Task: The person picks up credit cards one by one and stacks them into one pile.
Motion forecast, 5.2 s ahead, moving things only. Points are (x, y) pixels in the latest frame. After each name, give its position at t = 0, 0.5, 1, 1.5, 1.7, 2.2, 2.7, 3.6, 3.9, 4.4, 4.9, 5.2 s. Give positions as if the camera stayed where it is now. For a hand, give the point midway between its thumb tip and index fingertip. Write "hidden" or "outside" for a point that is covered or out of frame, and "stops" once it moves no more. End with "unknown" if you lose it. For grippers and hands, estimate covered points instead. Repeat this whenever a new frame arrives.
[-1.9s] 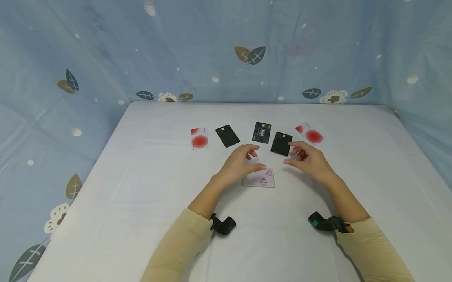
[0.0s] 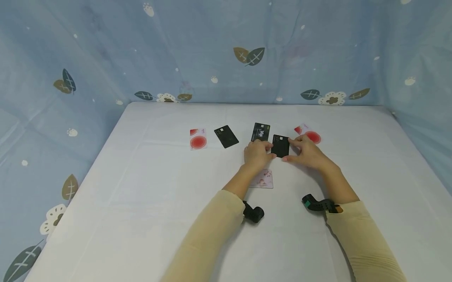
plain black credit card: (280, 146) (279, 149) (277, 152) (277, 151) (277, 151) (278, 152) (277, 151) (273, 154) stops
left hand: (274, 150) (274, 153) (271, 152) (270, 150) (269, 150) (268, 149) (267, 151) stops
right hand: (286, 149) (284, 152) (284, 155) (286, 154) (286, 154) (285, 157) stops

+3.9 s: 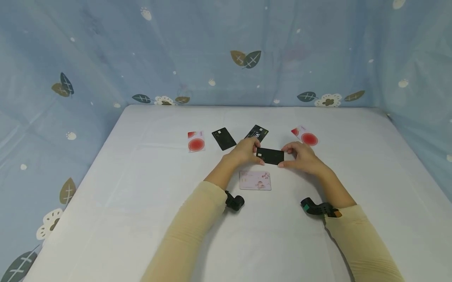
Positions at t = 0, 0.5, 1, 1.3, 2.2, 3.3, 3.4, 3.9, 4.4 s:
plain black credit card: (270, 157) (271, 156) (270, 156) (270, 155) (270, 154) (259, 163) (259, 164) (256, 171) (255, 175)
left hand: (261, 157) (262, 155) (262, 155) (262, 154) (260, 153) (248, 164) (247, 165) (244, 173) (244, 177)
right hand: (281, 159) (281, 158) (281, 158) (279, 158) (278, 156) (270, 166) (269, 167) (267, 174) (266, 178)

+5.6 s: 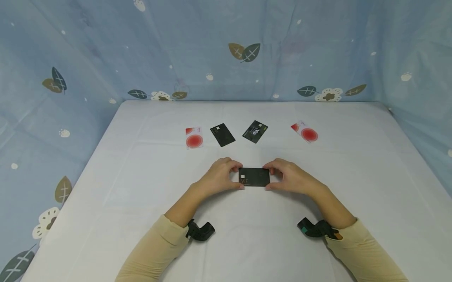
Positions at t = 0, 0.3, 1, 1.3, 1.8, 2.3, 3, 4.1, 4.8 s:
left hand: (241, 179) (242, 179) (242, 179) (242, 179) (243, 170) (249, 167) (272, 157) (296, 132) (293, 128)
right hand: (264, 179) (265, 178) (264, 179) (264, 179) (271, 176) (281, 170) (297, 160) (314, 143) (311, 136)

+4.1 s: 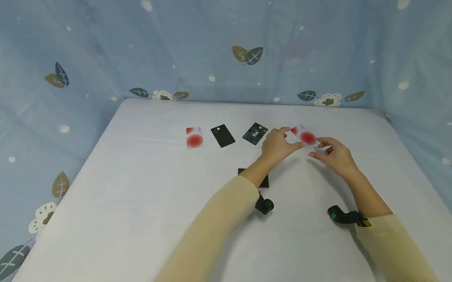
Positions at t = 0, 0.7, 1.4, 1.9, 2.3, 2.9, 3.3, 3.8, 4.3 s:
white card with red circle: (304, 136) (304, 135) (304, 135) (303, 137) (303, 140) (303, 142) (301, 145) (300, 149) (301, 149)
left hand: (296, 135) (293, 131) (294, 134) (292, 138) (289, 139) (290, 138) (292, 141) (292, 148) (291, 147)
right hand: (314, 146) (310, 139) (310, 140) (310, 140) (310, 142) (308, 145) (307, 147) (305, 150) (307, 151)

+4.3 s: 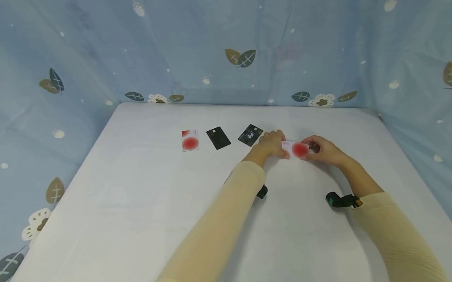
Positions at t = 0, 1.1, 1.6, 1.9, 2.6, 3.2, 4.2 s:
white card with red circle: (295, 150) (297, 148) (295, 148) (293, 149) (284, 150) (272, 152) (254, 161)
left hand: (286, 148) (288, 147) (287, 147) (285, 149) (275, 150) (263, 152) (244, 164)
right hand: (302, 151) (304, 151) (303, 152) (301, 153) (292, 154) (281, 156) (263, 166)

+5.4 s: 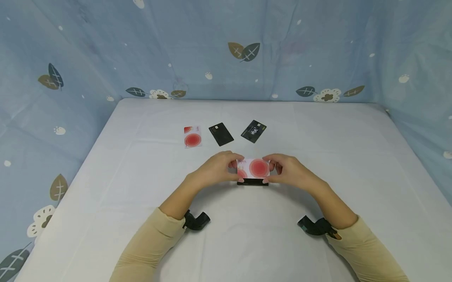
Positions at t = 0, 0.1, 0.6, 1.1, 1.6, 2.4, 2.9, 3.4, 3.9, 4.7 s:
left hand: (242, 171) (241, 171) (240, 175) (240, 177) (239, 178) (239, 178) (236, 173) (233, 158) (237, 143) (243, 133)
right hand: (263, 172) (262, 173) (260, 178) (261, 178) (262, 179) (262, 180) (264, 175) (268, 160) (268, 149) (266, 133)

